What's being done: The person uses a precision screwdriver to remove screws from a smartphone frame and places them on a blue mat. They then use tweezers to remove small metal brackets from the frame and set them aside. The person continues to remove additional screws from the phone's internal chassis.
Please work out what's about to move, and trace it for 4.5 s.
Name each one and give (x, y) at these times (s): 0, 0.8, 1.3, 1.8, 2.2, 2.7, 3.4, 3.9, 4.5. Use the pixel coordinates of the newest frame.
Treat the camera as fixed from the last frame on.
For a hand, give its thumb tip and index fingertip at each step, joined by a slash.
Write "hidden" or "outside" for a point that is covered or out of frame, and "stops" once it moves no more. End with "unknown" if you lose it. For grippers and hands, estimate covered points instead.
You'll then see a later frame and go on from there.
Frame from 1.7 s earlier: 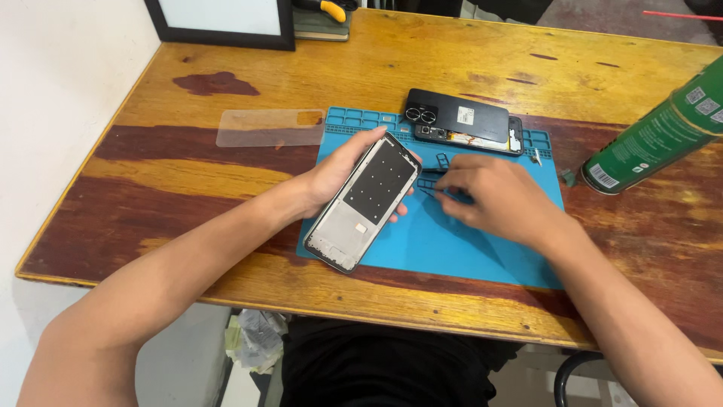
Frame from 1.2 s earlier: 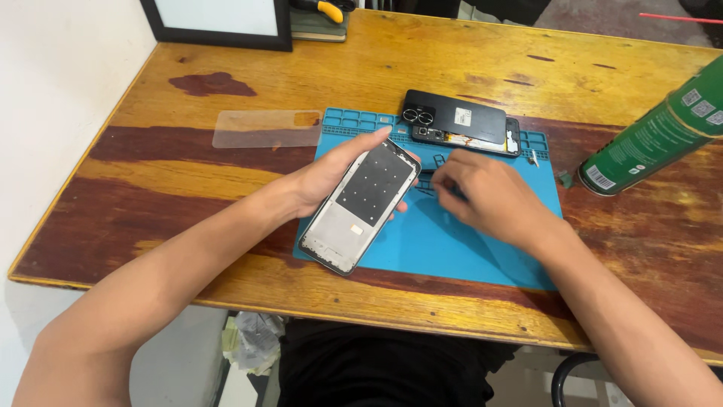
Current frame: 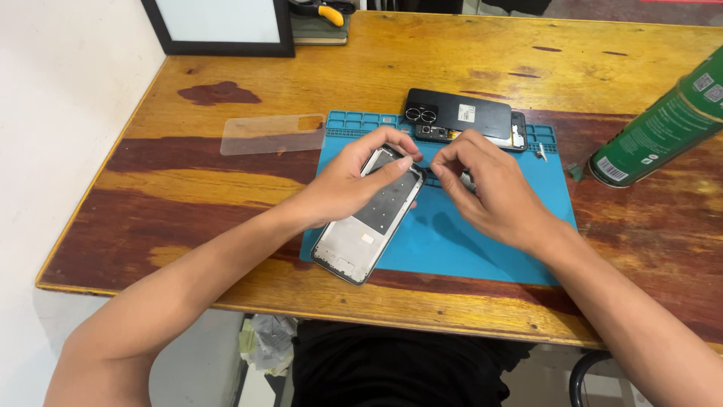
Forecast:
left hand: (408, 162)/(416, 155) (410, 163)/(414, 167) (401, 157)/(415, 150) (402, 154)/(415, 142) (405, 157)/(416, 144) (405, 158)/(414, 153) (404, 156)/(413, 151) (395, 146)/(413, 149) (406, 162)/(408, 149)
right hand: (435, 173)/(438, 166) (431, 173)/(430, 175) (431, 171)/(434, 169) (426, 167)/(429, 164) (423, 171)/(427, 166) (425, 179)/(423, 165) (429, 185)/(415, 165) stops

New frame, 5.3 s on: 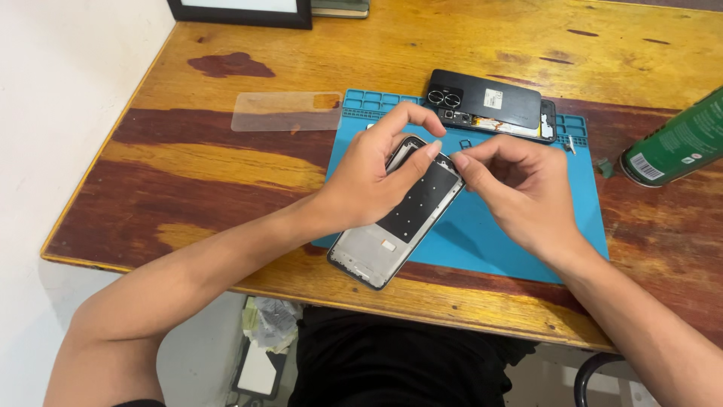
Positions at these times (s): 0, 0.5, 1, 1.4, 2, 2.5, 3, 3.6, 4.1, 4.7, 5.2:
smartphone frame with black and silver inner plate: (396, 215) (394, 222) (394, 221) (395, 221) (394, 222) (388, 226) (381, 231) (381, 234) (382, 237) (383, 239) (388, 238)
left hand: (437, 151)/(439, 135) (438, 164)/(440, 147) (430, 152)/(443, 148) (433, 150)/(445, 147) (439, 160)/(445, 147) (436, 167)/(442, 154) (431, 177)/(447, 158) (430, 195)/(445, 155) (432, 194)/(448, 158) (433, 198)/(449, 160) (439, 198)/(455, 157)
right hand: (461, 163)/(455, 164) (455, 171)/(463, 186) (454, 171)/(457, 180) (459, 168)/(460, 177) (458, 173)/(457, 176) (458, 181)/(455, 184) (450, 193)/(449, 198) (448, 192)/(449, 200) (449, 189)/(455, 199) (449, 188)/(459, 202) (459, 172)/(466, 201)

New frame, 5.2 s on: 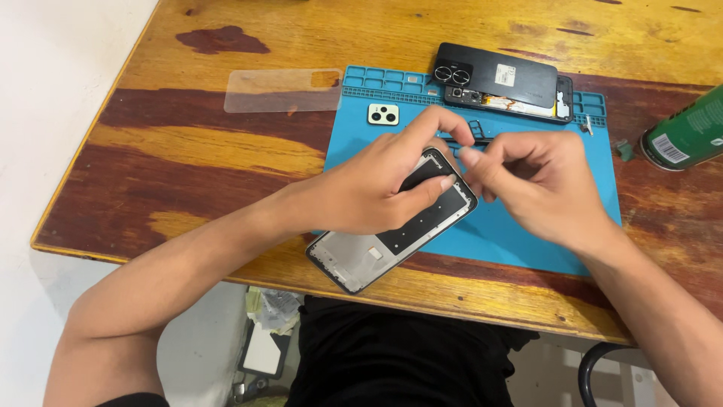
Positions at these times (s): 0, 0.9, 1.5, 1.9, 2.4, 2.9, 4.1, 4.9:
smartphone frame with black and silver inner plate: (393, 228) (400, 226) (399, 225) (397, 228) (397, 224) (397, 224) (394, 207) (400, 214)
left hand: (449, 185)/(467, 140) (449, 183)/(464, 141) (450, 179)/(464, 135) (447, 183)/(453, 128) (450, 175)/(454, 117) (444, 176)/(449, 124) (446, 145)/(437, 113) (444, 156)/(446, 105)
right hand: (470, 156)/(477, 187) (472, 173)/(478, 174) (473, 167)/(476, 171) (471, 171)/(473, 174) (473, 172)/(476, 169) (468, 171)/(471, 171) (460, 165)/(463, 147) (471, 161)/(456, 143)

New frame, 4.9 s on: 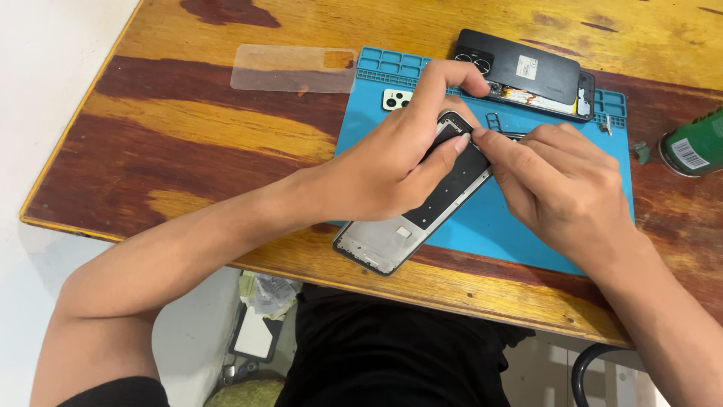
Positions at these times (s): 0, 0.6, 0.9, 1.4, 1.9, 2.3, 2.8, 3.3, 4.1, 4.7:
left hand: (467, 145)/(476, 91) (464, 143)/(469, 97) (467, 140)/(466, 94) (468, 137)/(467, 94) (477, 133)/(460, 106) (465, 125)/(452, 108) (467, 125)/(456, 106) (472, 130)/(458, 105) (477, 133)/(456, 112) (465, 114)/(454, 100)
right hand: (494, 152)/(482, 131) (496, 149)/(485, 131) (501, 139)/(500, 134) (499, 147)/(495, 135) (494, 149)/(492, 149) (492, 146)/(488, 144) (490, 142)/(488, 142) (490, 145)/(494, 148) (494, 145)/(497, 148) (495, 137)/(493, 137)

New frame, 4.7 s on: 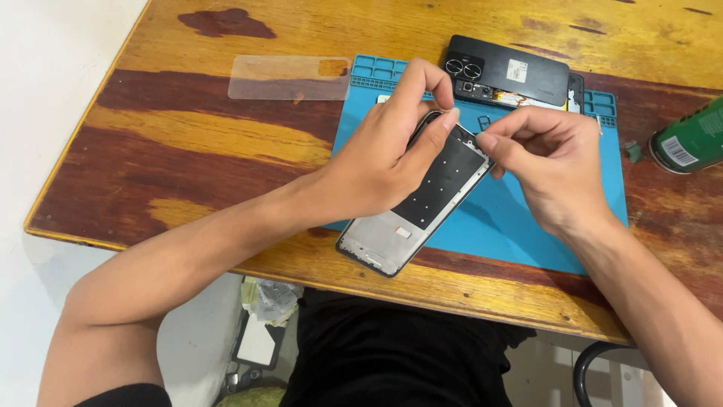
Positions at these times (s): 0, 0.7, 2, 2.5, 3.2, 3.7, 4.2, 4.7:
smartphone frame with black and silver inner plate: (416, 197) (398, 181) (390, 178) (390, 178) (383, 178) (404, 152) (432, 179) (428, 184)
silver precision screwdriver: (540, 174) (540, 174) (540, 174) (540, 174) (540, 174) (523, 207) (540, 121) (586, 98)
black cleaning brush: hidden (509, 137) (467, 130) (462, 158) (519, 129) (520, 139) stops
left hand: (455, 119)/(444, 105) (434, 97)/(443, 100) (397, 103)/(397, 112) (393, 106)/(394, 114) (393, 105)/(396, 108) (404, 58)/(423, 60) (437, 119)/(454, 91) (426, 110)/(447, 80)
right hand: (486, 140)/(484, 140) (522, 129)/(552, 119) (488, 149)/(457, 117) (494, 180)/(464, 152) (516, 137)/(511, 117) (511, 217)/(530, 206) (539, 118)/(534, 114) (583, 92)/(593, 90)

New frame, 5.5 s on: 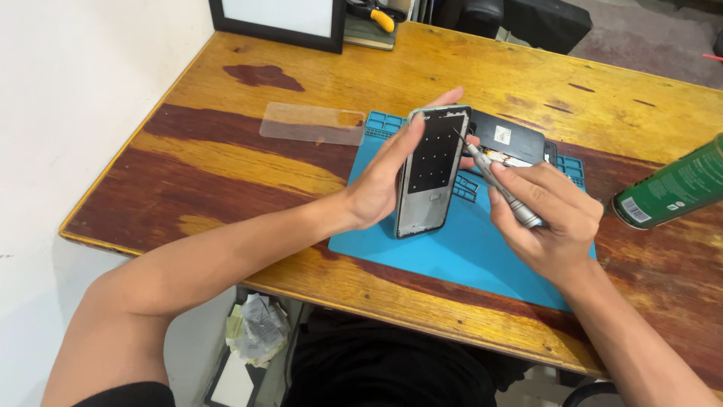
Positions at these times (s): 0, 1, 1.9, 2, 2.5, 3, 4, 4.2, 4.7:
smartphone frame with black and silver inner plate: (430, 172) (424, 191) (412, 179) (410, 178) (409, 178) (416, 181) (404, 174) (410, 181) (422, 194)
silver precision screwdriver: (500, 183) (489, 207) (491, 232) (486, 241) (474, 251) (472, 257) (499, 199) (495, 213) (506, 228)
left hand: (414, 119)/(456, 98) (420, 129)/(469, 129) (398, 102)/(455, 120) (393, 99)/(454, 119) (386, 101)/(455, 123) (389, 116)/(462, 132) (386, 88)/(423, 111) (399, 100)/(427, 124) (421, 122)/(378, 161)
right hand: (494, 188)/(498, 164) (473, 203)/(482, 179) (460, 220)/(465, 224) (457, 237)/(458, 237) (449, 249)/(452, 251) (440, 255)/(443, 258) (476, 211)/(495, 202) (470, 218)/(489, 209) (466, 239)/(463, 220)

